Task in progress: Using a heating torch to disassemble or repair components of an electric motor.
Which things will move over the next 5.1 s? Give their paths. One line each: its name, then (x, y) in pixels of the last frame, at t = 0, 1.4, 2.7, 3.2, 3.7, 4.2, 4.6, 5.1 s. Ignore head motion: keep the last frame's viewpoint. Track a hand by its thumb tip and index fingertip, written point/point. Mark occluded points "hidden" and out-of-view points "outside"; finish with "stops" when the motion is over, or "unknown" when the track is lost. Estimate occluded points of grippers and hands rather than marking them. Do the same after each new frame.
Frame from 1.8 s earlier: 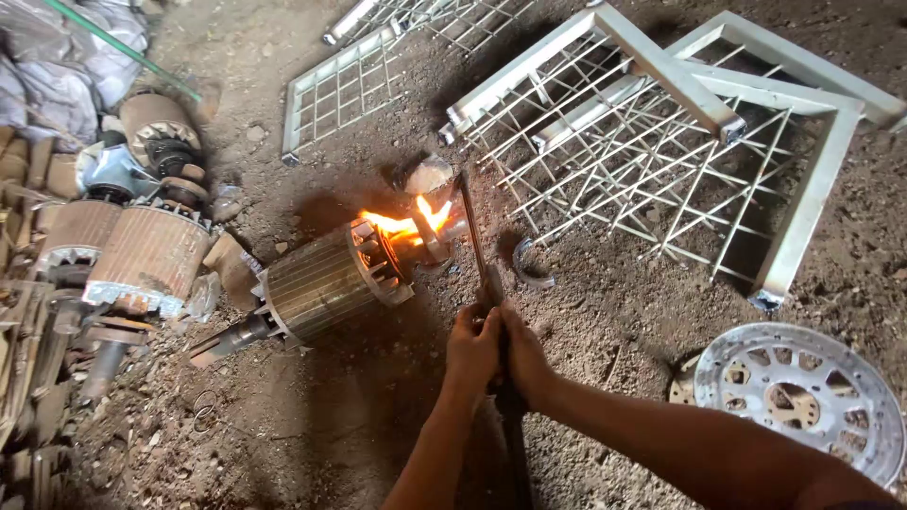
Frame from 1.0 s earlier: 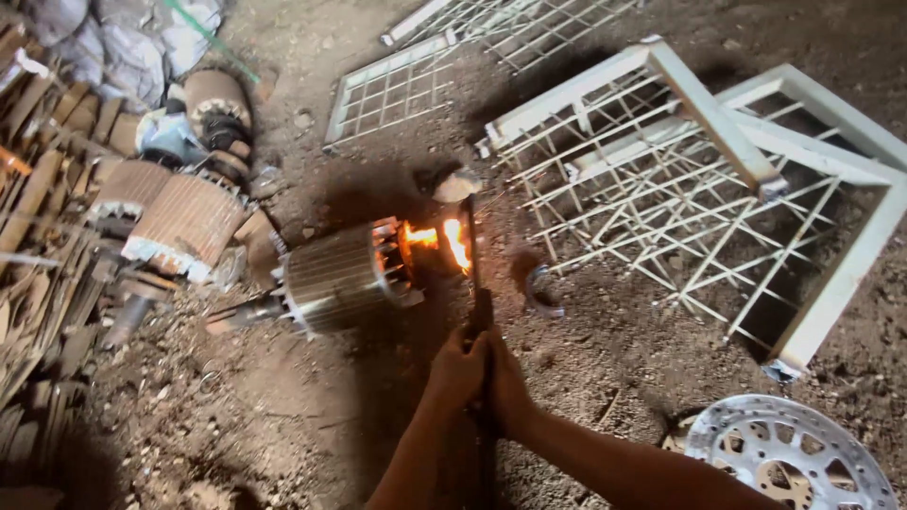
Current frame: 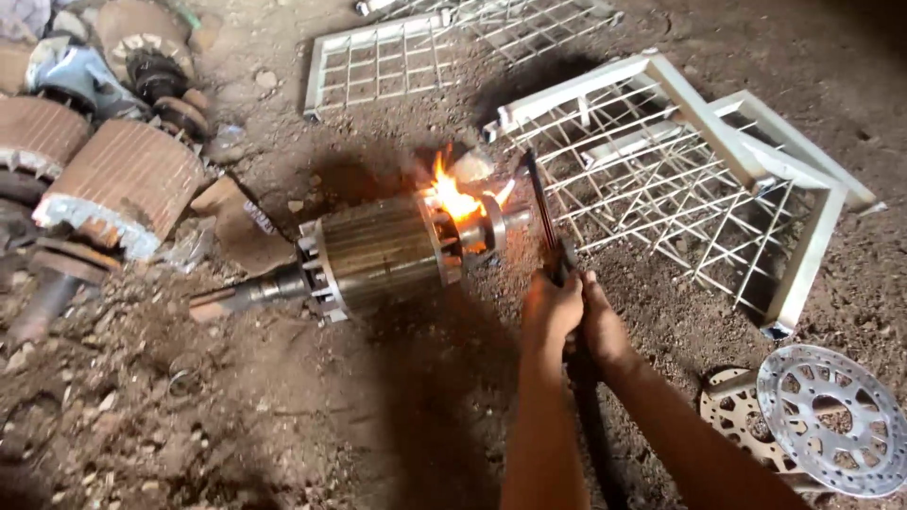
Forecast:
left hand: (576, 275)/(550, 281) (543, 282)/(533, 293) (547, 286)/(531, 300) (548, 284)/(532, 295) (560, 281)/(551, 297) (556, 282)/(544, 295) stops

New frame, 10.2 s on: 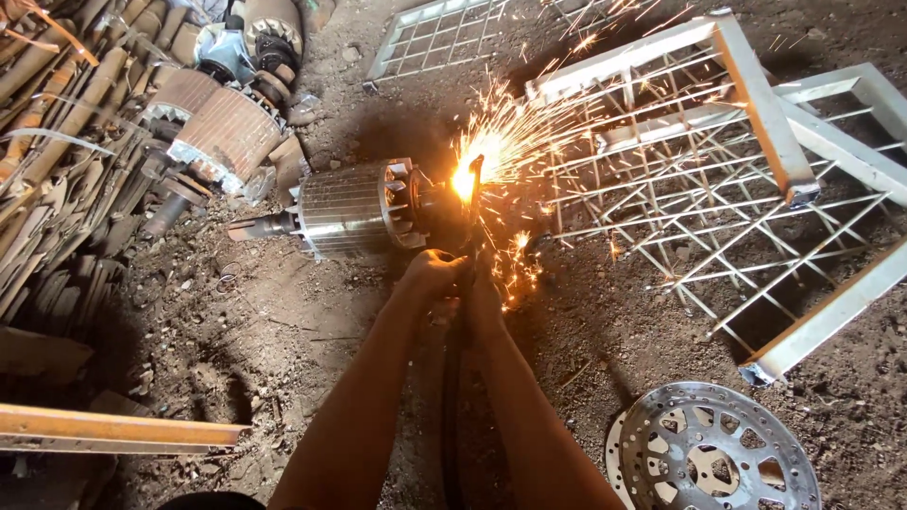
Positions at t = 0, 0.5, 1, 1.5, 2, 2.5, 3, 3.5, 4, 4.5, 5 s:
left hand: (468, 256)/(464, 269) (472, 258)/(467, 271) (458, 253)/(468, 264) (476, 257)/(470, 283) (478, 262)/(471, 283) (469, 297)/(478, 271) (470, 267)/(469, 282) (476, 265)/(469, 270) stops
right hand: (488, 254)/(453, 276) (492, 253)/(457, 274) (484, 257)/(461, 271) (491, 256)/(460, 278) (500, 261)/(471, 279) (564, 297)/(535, 308) (480, 249)/(457, 260) (483, 257)/(466, 261) (490, 256)/(460, 284) (490, 250)/(464, 278) (485, 252)/(465, 275)

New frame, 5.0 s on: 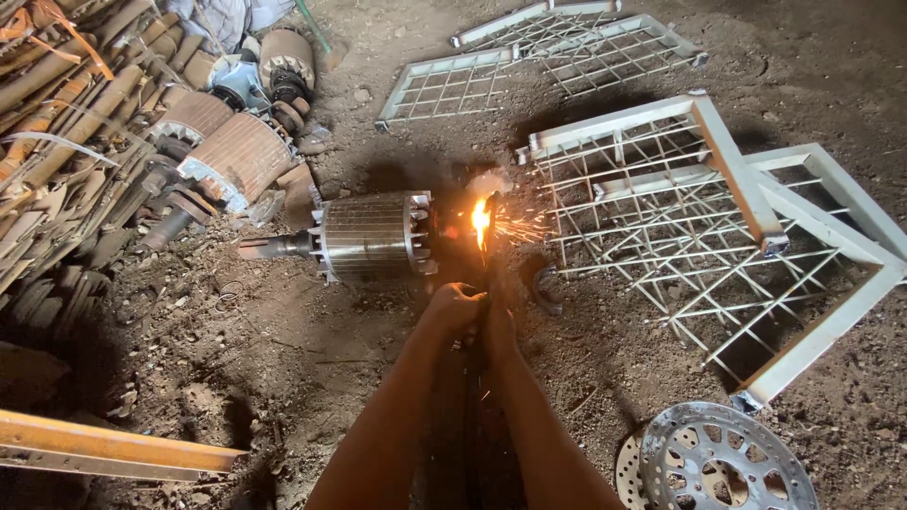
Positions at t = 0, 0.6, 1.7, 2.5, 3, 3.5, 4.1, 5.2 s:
gas cutting torch: (489, 269) (493, 257) (478, 275) stops
left hand: (491, 292)/(484, 303) (485, 272)/(480, 290) (500, 293)/(500, 310) (498, 301)/(497, 314) (499, 297)/(501, 312) (489, 295)/(491, 309) (491, 294)/(495, 310) (494, 291)/(502, 307)
right hand: (496, 280)/(473, 302) (491, 273)/(475, 283) (450, 301)/(478, 294) (458, 310)/(482, 295) (458, 310)/(486, 295) (477, 310)/(506, 306) (481, 311)/(516, 300) (465, 310)/(500, 302)

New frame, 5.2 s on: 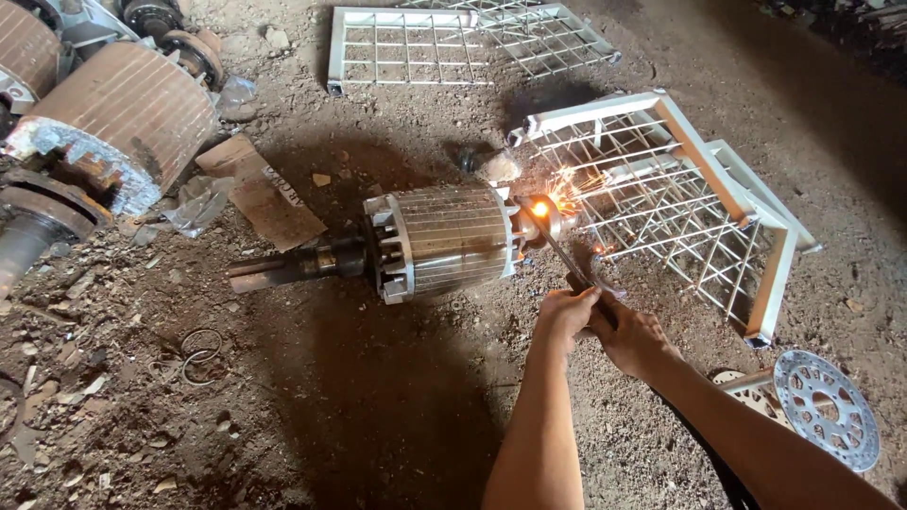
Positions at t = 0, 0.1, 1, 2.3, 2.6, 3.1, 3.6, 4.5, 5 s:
gas cutting torch: (577, 279) (577, 279) (582, 271) (582, 272) (585, 272) (587, 270) (583, 273) (574, 259) (577, 257)
left hand: (597, 288)/(599, 302) (597, 288)/(599, 303) (598, 282)/(599, 293) (604, 278)/(606, 286) (607, 277)/(608, 287) (612, 275)/(614, 282) (599, 282)/(601, 289) (580, 274)/(571, 283) (587, 271)/(581, 282)
right hand: (589, 312)/(595, 298) (589, 310)/(600, 299) (589, 303)/(598, 282) (591, 299)/(597, 286) (598, 302)/(602, 289) (597, 300)/(605, 287) (592, 303)/(602, 280) (585, 288)/(589, 271) (595, 288)/(589, 275)

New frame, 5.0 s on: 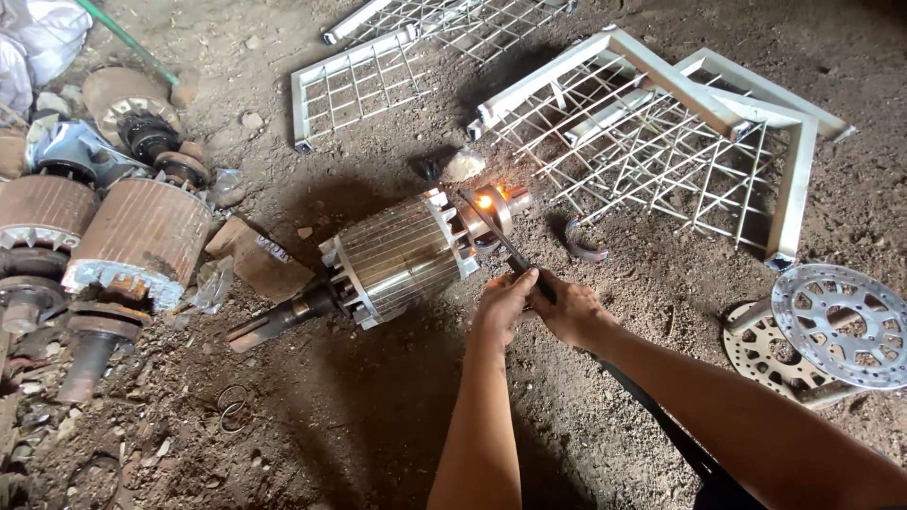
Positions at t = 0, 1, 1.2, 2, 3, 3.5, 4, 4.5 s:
gas cutting torch: (517, 262) (529, 248) (531, 243) (530, 245) (546, 242) (536, 257) (546, 266) (530, 281)
motor rotor with shaft and bearing: (398, 258) (398, 258) (398, 258) (397, 261) (411, 265) (411, 276) (414, 277) (422, 270)
left hand: (533, 273)/(535, 283) (507, 267)/(507, 268) (505, 292)/(497, 296) (472, 298)/(450, 298) (377, 246)/(355, 233) (373, 238)/(354, 232) (370, 226)/(352, 228) (377, 224)/(364, 244)
right hand: (531, 291)/(534, 276) (562, 294)/(553, 249) (558, 288)/(551, 242) (548, 290)/(542, 243) (566, 280)/(569, 240) (558, 290)/(551, 254) (564, 306)/(561, 262) (543, 321)/(549, 276)

